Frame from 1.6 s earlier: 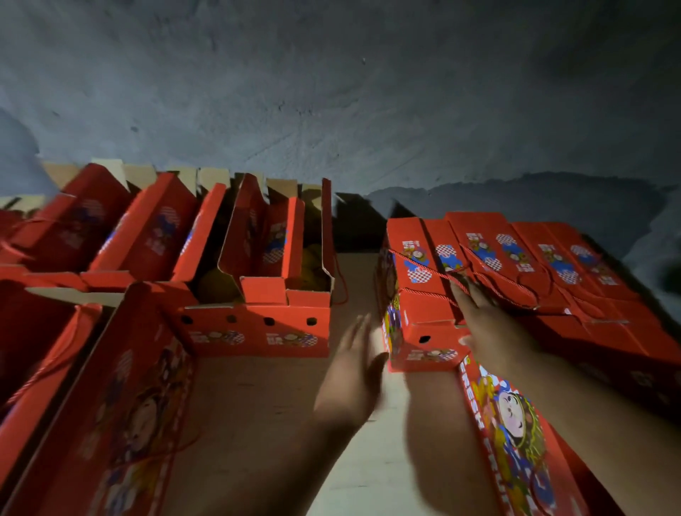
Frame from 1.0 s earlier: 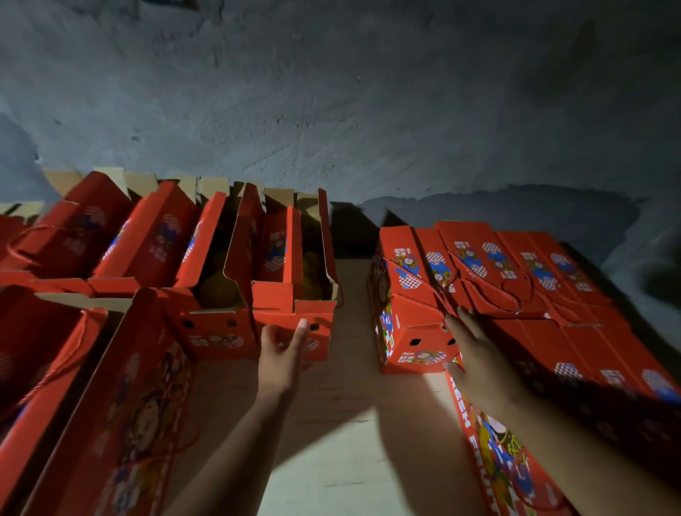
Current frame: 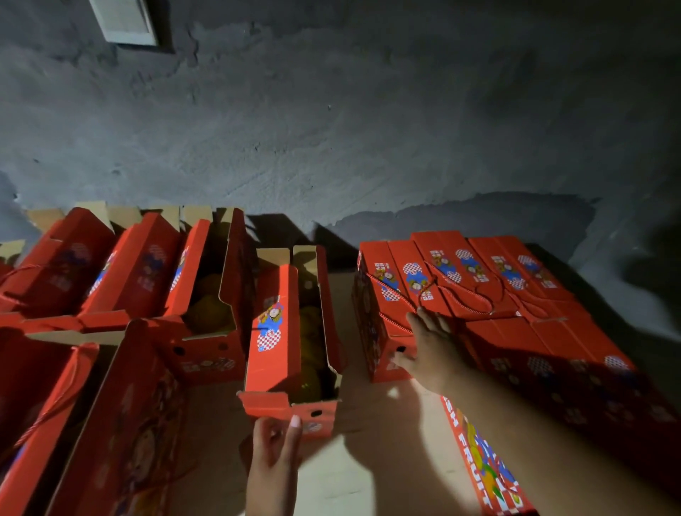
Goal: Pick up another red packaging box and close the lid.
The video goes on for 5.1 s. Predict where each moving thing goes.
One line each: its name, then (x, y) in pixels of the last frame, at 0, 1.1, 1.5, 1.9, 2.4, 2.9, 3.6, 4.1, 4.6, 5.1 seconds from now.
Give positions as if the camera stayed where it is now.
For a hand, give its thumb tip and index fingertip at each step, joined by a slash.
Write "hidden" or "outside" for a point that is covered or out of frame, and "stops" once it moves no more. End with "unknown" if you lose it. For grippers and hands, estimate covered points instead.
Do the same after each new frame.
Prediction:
red fruit gift box with rope handles: (293, 346) outside outside outside hidden hidden hidden hidden hidden hidden

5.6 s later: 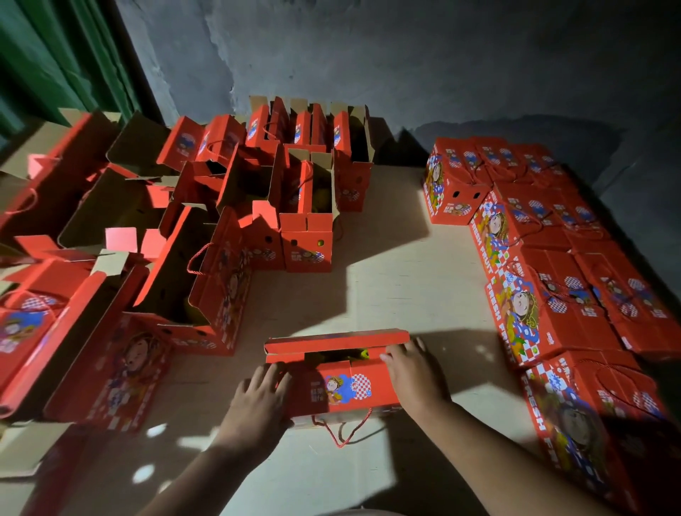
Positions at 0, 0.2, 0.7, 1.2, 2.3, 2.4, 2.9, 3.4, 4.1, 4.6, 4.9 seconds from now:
left hand: (296, 445)/(293, 384) (296, 438)/(298, 376) (294, 432)/(298, 372) (302, 407)/(291, 366) (301, 371)/(301, 333) (311, 363)/(311, 326) (327, 372)/(319, 330) (322, 388)/(312, 344) (321, 389)/(310, 344) (322, 388)/(312, 343) (303, 380)/(289, 344)
right hand: (383, 354)/(392, 356) (371, 392)/(383, 360) (381, 407)/(382, 360) (382, 400)/(389, 360) (373, 365)/(370, 331) (371, 360)/(366, 328) (370, 361)/(362, 329) (353, 405)/(368, 340) (357, 410)/(367, 343) stops

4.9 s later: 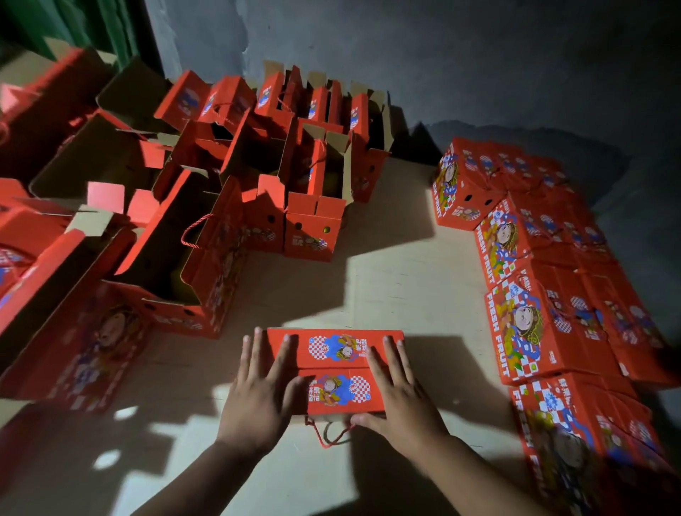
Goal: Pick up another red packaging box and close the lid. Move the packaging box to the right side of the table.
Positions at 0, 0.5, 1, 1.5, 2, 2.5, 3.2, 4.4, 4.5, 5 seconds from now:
red fruit gift box with rope handles: (335, 373) (336, 376) (334, 377) (334, 378) (334, 375) (339, 379) (358, 384) (404, 376) (404, 377) (409, 369)
left hand: (301, 377)/(288, 337) (295, 375)/(283, 335) (280, 363)/(267, 337) (278, 363)/(268, 337) (278, 360)/(272, 336) (282, 361)/(265, 333) (300, 382)/(288, 379) (414, 464)/(369, 365) (414, 459)/(368, 363) (419, 453)/(375, 360)
right hand: (349, 416)/(373, 344) (353, 418)/(375, 345) (361, 425)/(401, 347) (337, 354)/(352, 320) (344, 326)/(336, 308) (357, 338)/(332, 317) (378, 335)/(358, 319) (401, 454)/(412, 391) (400, 481)/(414, 398) (399, 478)/(419, 405)

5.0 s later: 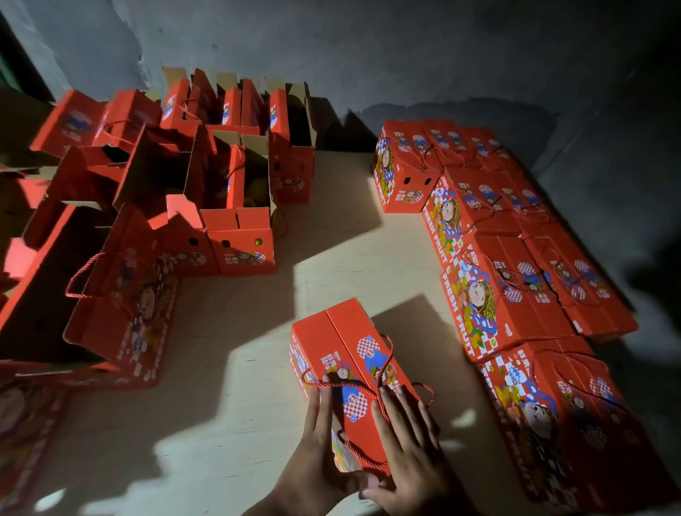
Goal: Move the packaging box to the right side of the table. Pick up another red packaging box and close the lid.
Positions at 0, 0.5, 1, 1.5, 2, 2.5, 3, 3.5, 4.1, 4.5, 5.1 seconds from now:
red fruit gift box with rope handles: (356, 381) (370, 344) (391, 289) (409, 243) (421, 223) stops
red fruit gift box with rope handles: (236, 204) (236, 204) (236, 204) (236, 204) (236, 204) (236, 204) (233, 192) (264, 215) (288, 299) (281, 388) (267, 414)
left hand: (377, 474)/(320, 379) (388, 409)/(342, 331) (402, 327)/(365, 264) (420, 263)/(410, 222) (423, 236)/(419, 212) (359, 192)/(339, 165) (267, 194)/(269, 198) (278, 235)/(273, 225) (270, 342)/(277, 330) (228, 457)/(229, 452) (198, 507)/(194, 503)
right hand: (364, 504)/(378, 414) (378, 425)/(390, 362) (386, 348)/(408, 294) (404, 276)/(428, 232) (411, 248)/(436, 209) (409, 257)/(436, 213) (413, 261)/(435, 216) (394, 239)/(408, 210) (382, 272)/(385, 270) (394, 331)/(385, 336) (289, 422)/(288, 394)

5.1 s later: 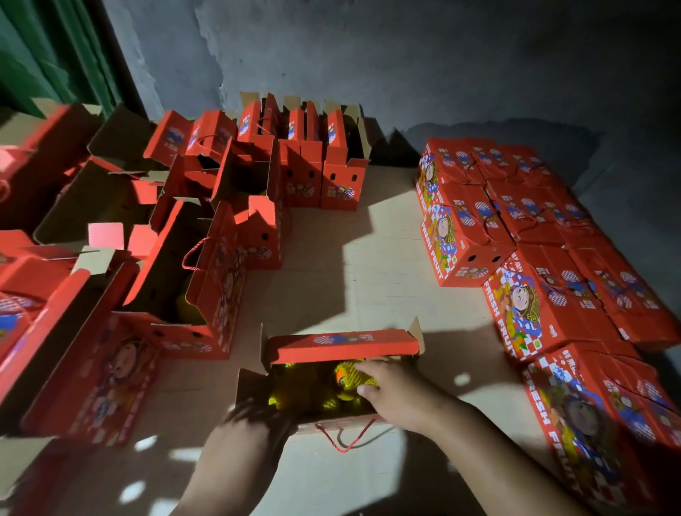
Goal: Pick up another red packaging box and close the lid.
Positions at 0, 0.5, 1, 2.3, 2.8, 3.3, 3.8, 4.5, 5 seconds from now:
left hand: (290, 440)/(288, 435) (246, 396)/(241, 364) (286, 390)/(284, 345) (292, 385)/(284, 339) (255, 408)/(274, 366) (283, 400)/(287, 363) (282, 389)/(270, 347) (302, 433)/(300, 362) (295, 427)/(297, 374)
right hand: (358, 384)/(354, 364) (362, 370)/(353, 325) (371, 371)/(360, 330) (411, 383)/(403, 350) (423, 387)/(404, 356) (409, 393)/(402, 370) (407, 384)/(413, 336) (398, 414)/(396, 361) (399, 414)/(393, 364)

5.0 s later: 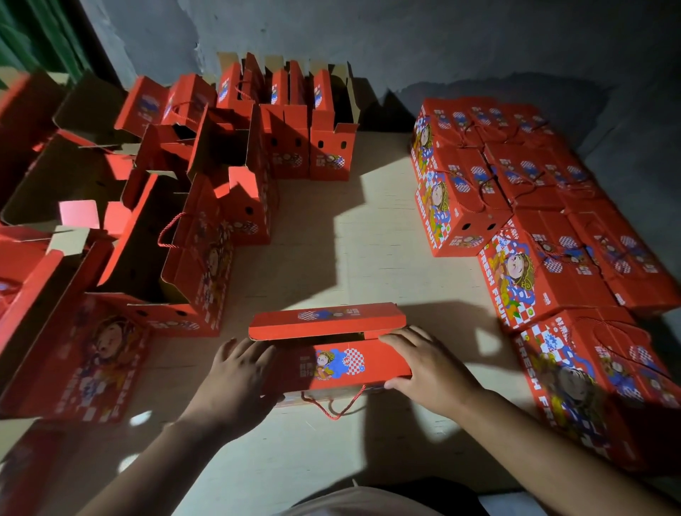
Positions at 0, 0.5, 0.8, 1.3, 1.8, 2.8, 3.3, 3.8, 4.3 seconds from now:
red fruit gift box with rope handles: (330, 352) (329, 352) (328, 354) (328, 354) (326, 353) (325, 351) (331, 352) (329, 354) (349, 348)
left hand: (280, 401)/(282, 349) (267, 374)/(277, 352) (262, 357)/(242, 329) (277, 353)/(278, 320) (300, 342)/(299, 299) (283, 345)/(255, 312) (281, 343)/(256, 312) (283, 346)/(240, 317) (301, 366)/(295, 344)
right hand: (385, 385)/(380, 336) (391, 366)/(386, 336) (393, 354)/(405, 320) (381, 345)/(384, 325) (366, 335)/(358, 300) (341, 389)/(348, 323) (328, 315)/(333, 294) (329, 331)/(310, 312) (347, 293)/(325, 282)

